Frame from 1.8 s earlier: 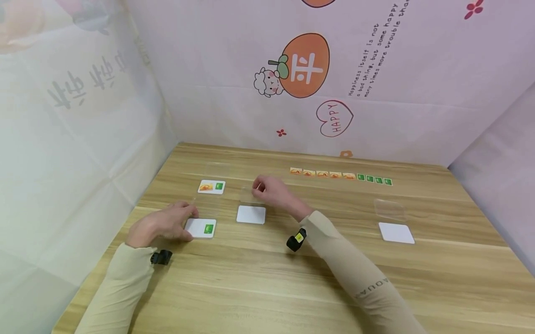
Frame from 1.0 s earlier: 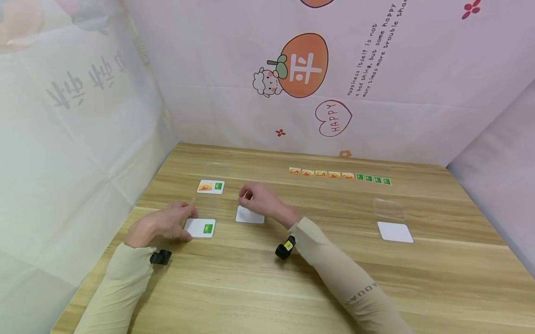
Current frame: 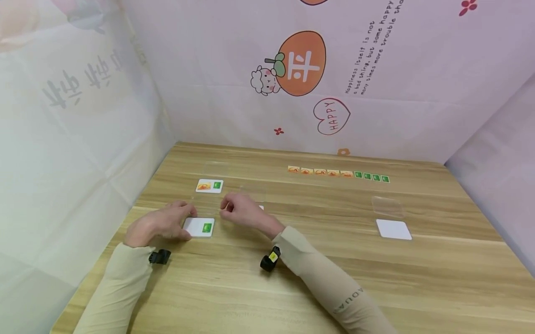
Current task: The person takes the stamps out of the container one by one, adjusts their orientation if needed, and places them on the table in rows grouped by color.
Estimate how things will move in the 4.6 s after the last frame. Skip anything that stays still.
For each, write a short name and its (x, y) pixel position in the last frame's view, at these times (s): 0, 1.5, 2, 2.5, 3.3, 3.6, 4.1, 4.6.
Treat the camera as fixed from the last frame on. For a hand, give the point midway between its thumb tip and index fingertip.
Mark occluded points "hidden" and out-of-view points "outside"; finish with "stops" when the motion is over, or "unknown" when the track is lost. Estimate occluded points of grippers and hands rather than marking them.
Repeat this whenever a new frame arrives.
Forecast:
green postage stamp: (206, 227) (206, 228) (206, 227) (206, 229) (209, 222) (216, 219) (226, 213) (236, 210)
right hand: (226, 212) (213, 227) (215, 228) (215, 226) (220, 221) (225, 218) (237, 211) (247, 208)

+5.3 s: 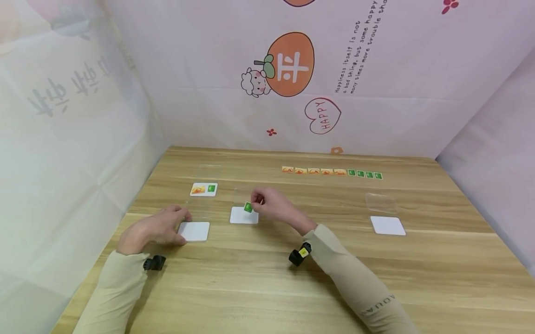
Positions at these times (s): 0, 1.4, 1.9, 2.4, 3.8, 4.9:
green postage stamp: (248, 207) (284, 198) (293, 195) (306, 191) (323, 183) (346, 178)
right hand: (258, 206) (292, 195) (300, 192) (314, 187) (331, 178) (353, 172)

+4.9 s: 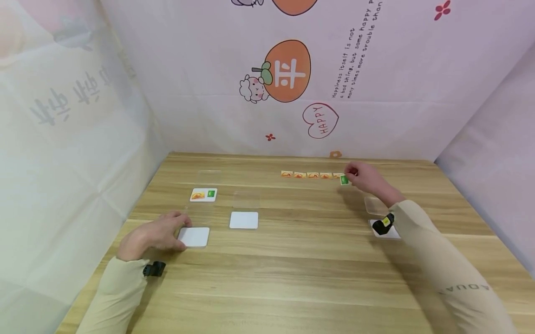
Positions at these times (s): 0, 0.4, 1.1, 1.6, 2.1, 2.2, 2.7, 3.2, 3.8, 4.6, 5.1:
green postage stamp: (344, 181) (351, 180) (364, 180) (371, 179) (377, 177) (378, 177) (382, 176) (386, 180) stops
right hand: (351, 175) (358, 175) (372, 176) (380, 175) (387, 173) (388, 173) (392, 172) stops

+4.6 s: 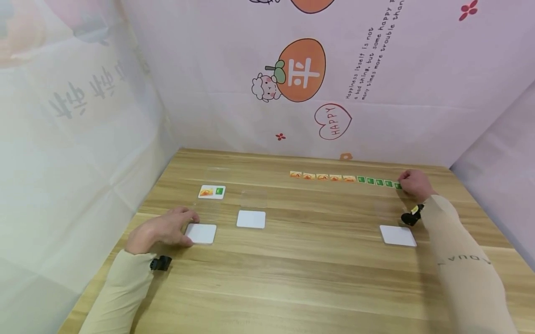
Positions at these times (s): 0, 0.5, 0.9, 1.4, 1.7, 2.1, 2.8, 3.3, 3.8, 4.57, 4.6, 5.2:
left hand: (201, 234) (202, 228) (199, 215) (205, 203) (208, 196) (209, 195) (206, 186) (207, 186) (209, 187) (211, 190) stops
right hand: (406, 182) (407, 179) (405, 172) (397, 169) (392, 168) (383, 167) (356, 166) (335, 169) (313, 174) (283, 180) (282, 180) (266, 183)

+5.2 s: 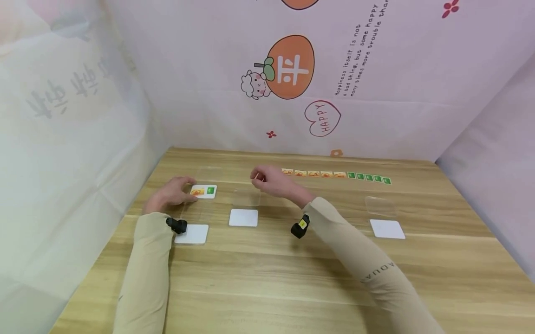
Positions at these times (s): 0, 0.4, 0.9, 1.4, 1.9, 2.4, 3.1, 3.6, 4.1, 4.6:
right hand: (258, 181) (251, 183) (237, 183) (227, 187) (219, 188) (215, 191) (210, 192) stops

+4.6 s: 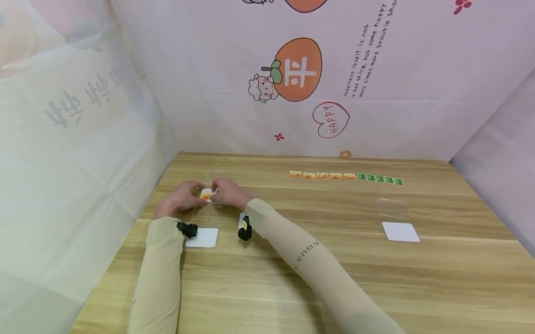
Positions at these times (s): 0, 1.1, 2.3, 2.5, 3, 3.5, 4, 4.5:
orange postage stamp: (208, 196) (208, 197) (216, 189) (220, 187) (229, 183) (235, 180) (241, 175) (249, 172)
right hand: (217, 195) (220, 196) (228, 185) (231, 184) (239, 179) (244, 176) (251, 171) (259, 168)

